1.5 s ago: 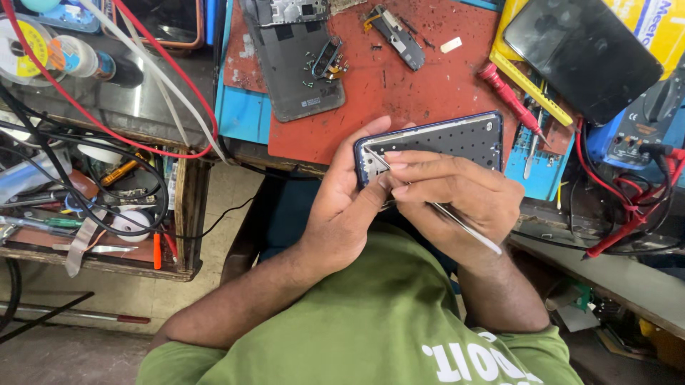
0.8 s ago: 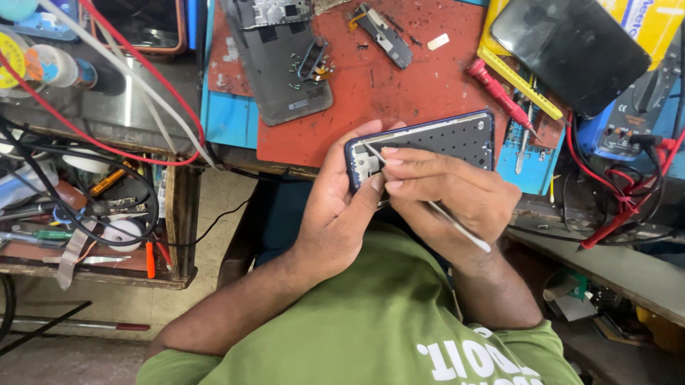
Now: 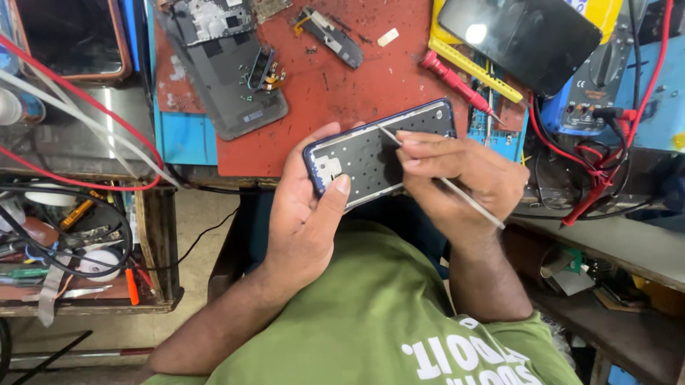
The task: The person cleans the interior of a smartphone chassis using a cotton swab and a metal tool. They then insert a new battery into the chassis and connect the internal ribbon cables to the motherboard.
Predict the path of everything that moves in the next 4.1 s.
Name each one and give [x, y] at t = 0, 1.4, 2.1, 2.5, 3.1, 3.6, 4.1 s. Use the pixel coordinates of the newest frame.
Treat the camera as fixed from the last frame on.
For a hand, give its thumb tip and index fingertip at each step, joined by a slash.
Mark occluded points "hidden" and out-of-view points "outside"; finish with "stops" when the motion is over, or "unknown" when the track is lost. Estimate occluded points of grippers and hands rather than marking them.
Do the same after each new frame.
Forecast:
blue smartphone chassis: [379, 156] [378, 144] [385, 141] [376, 143] [362, 142] [353, 172] [369, 200]
metal tweezers: [442, 179] [479, 164] [490, 153] [509, 215] [563, 269] [491, 152] [459, 97]
left hand: [345, 179]/[337, 127] [345, 177]/[330, 123] [348, 174]/[332, 123] [334, 182]/[316, 123] [327, 181]/[301, 123] [305, 191]/[302, 140] [320, 196]/[315, 140]
right hand: [395, 158]/[405, 161] [445, 136]/[456, 133] [475, 120]/[485, 121] [489, 170]/[505, 181] [525, 223]/[510, 192] [515, 152]/[542, 120] [455, 188]/[455, 177]

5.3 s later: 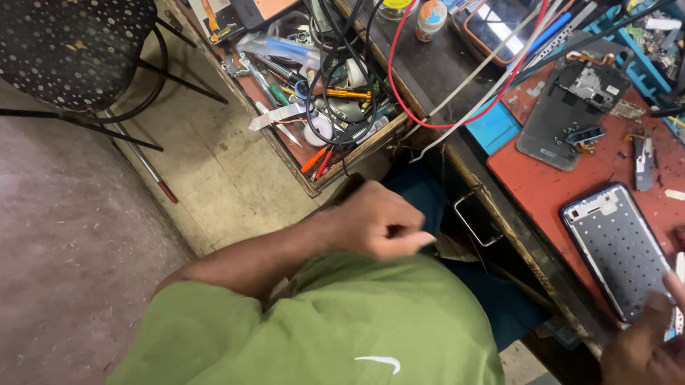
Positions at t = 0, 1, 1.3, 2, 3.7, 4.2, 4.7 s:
left hand: [425, 242]/[398, 237] outside outside outside unknown
right hand: [636, 295]/[663, 278] outside outside outside outside outside outside

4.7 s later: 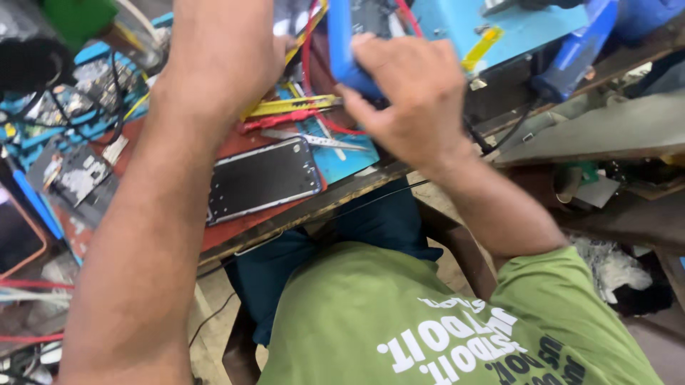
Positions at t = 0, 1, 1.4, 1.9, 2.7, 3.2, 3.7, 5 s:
blue smartphone chassis: [262, 180] [262, 180] [262, 180] [262, 180] [262, 180] [262, 180] [262, 180] [256, 234]
white cleaning toothbrush: hidden [399, 55] hidden hidden [480, 70] [569, 125] [500, 204] [316, 237]
blue multimeter with leads: [364, 37] [364, 42] [362, 50] [364, 49] [367, 19] [400, 57] [362, 94] [362, 94]
yellow packet with black phone screen: [291, 21] [236, 56] stops
left hand: [296, 48]/[302, 4] [318, 69]/[373, 39] [318, 72]/[367, 34] [330, 77]/[354, 13] [326, 41]/outside [386, 79]/[397, 62] [387, 217]/[396, 196] [281, 262]/[266, 221]
right hand: [352, 87]/[361, 47] [405, 93]/[409, 77] [429, 86]/[432, 71] [407, 90]/[406, 65] [517, 95]/[507, 86] [652, 179]/[667, 174] [586, 196]/[596, 192] [286, 282]/[268, 190]

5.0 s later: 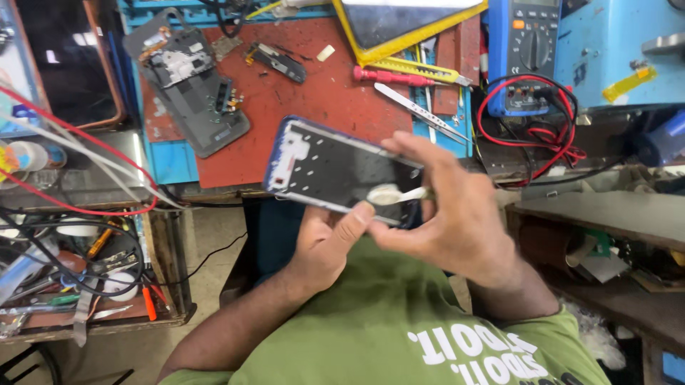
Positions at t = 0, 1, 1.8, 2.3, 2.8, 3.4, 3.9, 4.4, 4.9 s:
blue smartphone chassis: [345, 172] [317, 171] [322, 170] [368, 243] [373, 260] [369, 267] [370, 195] [336, 164] [373, 214]
white cleaning toothbrush: [430, 192] [406, 210] [411, 212] [446, 224] [451, 215] [451, 236] [459, 156] [427, 207] [422, 156]
left hand: [364, 207]/[360, 163] [353, 189]/[336, 138] [354, 188]/[345, 140] [375, 262]/[396, 224] [372, 281]/[400, 247] [367, 289]/[397, 251] [340, 252]/[344, 183] [339, 178]/[287, 107] [373, 197]/[370, 139]
right hand: [374, 225]/[407, 130] [428, 210]/[413, 195] [426, 214]/[419, 203] [425, 254]/[410, 250] [426, 255]/[409, 250] [429, 244]/[414, 237] [416, 168]/[406, 158] [437, 167]/[428, 180] [413, 166]/[380, 156]

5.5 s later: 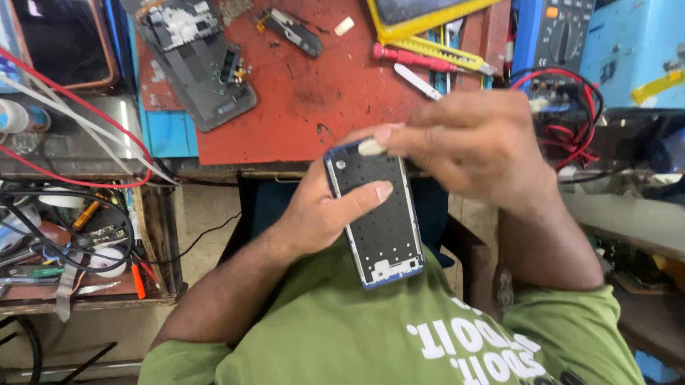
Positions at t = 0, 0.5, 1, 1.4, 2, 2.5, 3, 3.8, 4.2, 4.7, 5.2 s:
blue smartphone chassis: [375, 213] [367, 211] [355, 201] [347, 184] [332, 163] [311, 139] [308, 119] [291, 111] [309, 135] [270, 135] [340, 203]
white cleaning toothbrush: [391, 144] [424, 118] [456, 108] [440, 101] [437, 118] [448, 159] [434, 125] [399, 161] [373, 162] [384, 142] [454, 142]
left hand: [381, 192]/[392, 135] [379, 189]/[393, 133] [368, 183]/[377, 124] [356, 171]/[359, 108] [338, 151]/[328, 78] [324, 127]/[307, 53] [309, 102]/[294, 58] [278, 97]/[233, 54] [285, 146]/[222, 96] [250, 152]/[164, 98] [314, 204]/[342, 149]
right hand: [423, 134]/[408, 128] [425, 131]/[409, 118] [417, 118]/[408, 109] [413, 131]/[397, 120] [408, 153]/[393, 143] [408, 160]/[395, 151] [413, 138]/[409, 125] [417, 166]/[417, 158] [400, 159]/[399, 142] [405, 169]/[393, 153] [396, 168]/[385, 141]

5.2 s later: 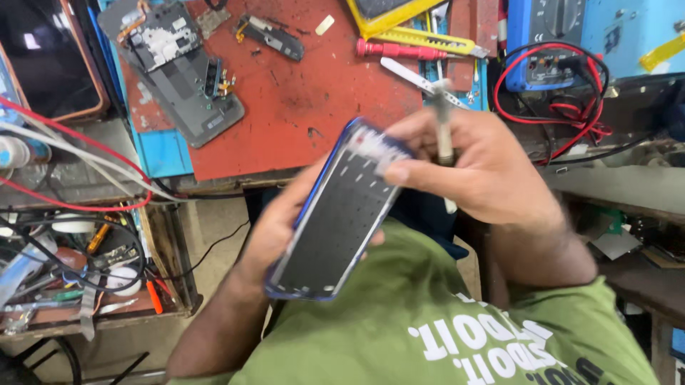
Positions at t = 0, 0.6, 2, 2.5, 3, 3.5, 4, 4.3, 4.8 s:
blue smartphone chassis: [337, 212] [336, 214] [336, 167] [291, 134] [283, 147] [266, 181] [333, 123] [334, 137] [353, 141]
white cleaning toothbrush: [444, 144] [437, 115] [395, 130] [410, 220] [401, 160] outside stops
left hand: [309, 217]/[336, 155] [342, 202]/[332, 136] [327, 154]/[318, 74] [289, 123]/[287, 77] [272, 139]/[231, 62] [210, 176]/[208, 109] [264, 173]/[256, 137] [278, 188]/[280, 158] [353, 218]/[292, 139]
right hand: [390, 172]/[377, 145] [399, 134]/[388, 118] [393, 172]/[395, 157] [407, 221]/[402, 210] [438, 161]/[431, 151] [393, 193]/[391, 153] [414, 102]/[410, 59] [405, 108]/[394, 49] [378, 143]/[395, 41]

